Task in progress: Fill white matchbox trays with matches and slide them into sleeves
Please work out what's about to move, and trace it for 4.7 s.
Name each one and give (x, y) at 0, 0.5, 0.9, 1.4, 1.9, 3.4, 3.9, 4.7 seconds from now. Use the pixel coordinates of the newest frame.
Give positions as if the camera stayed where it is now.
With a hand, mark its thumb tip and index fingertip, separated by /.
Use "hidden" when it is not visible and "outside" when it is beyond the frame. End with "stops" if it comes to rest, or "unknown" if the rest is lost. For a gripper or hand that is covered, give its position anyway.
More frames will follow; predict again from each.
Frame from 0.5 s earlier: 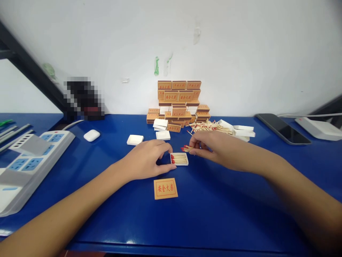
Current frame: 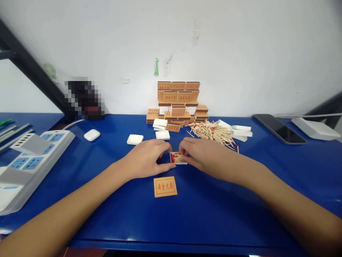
right hand: (181, 157)/(186, 158) (180, 157)/(181, 159) (189, 155)/(190, 159) (186, 155)/(186, 160) (188, 158)/(189, 162) (183, 154)/(183, 157) (180, 153)/(182, 157) (179, 152)/(182, 155)

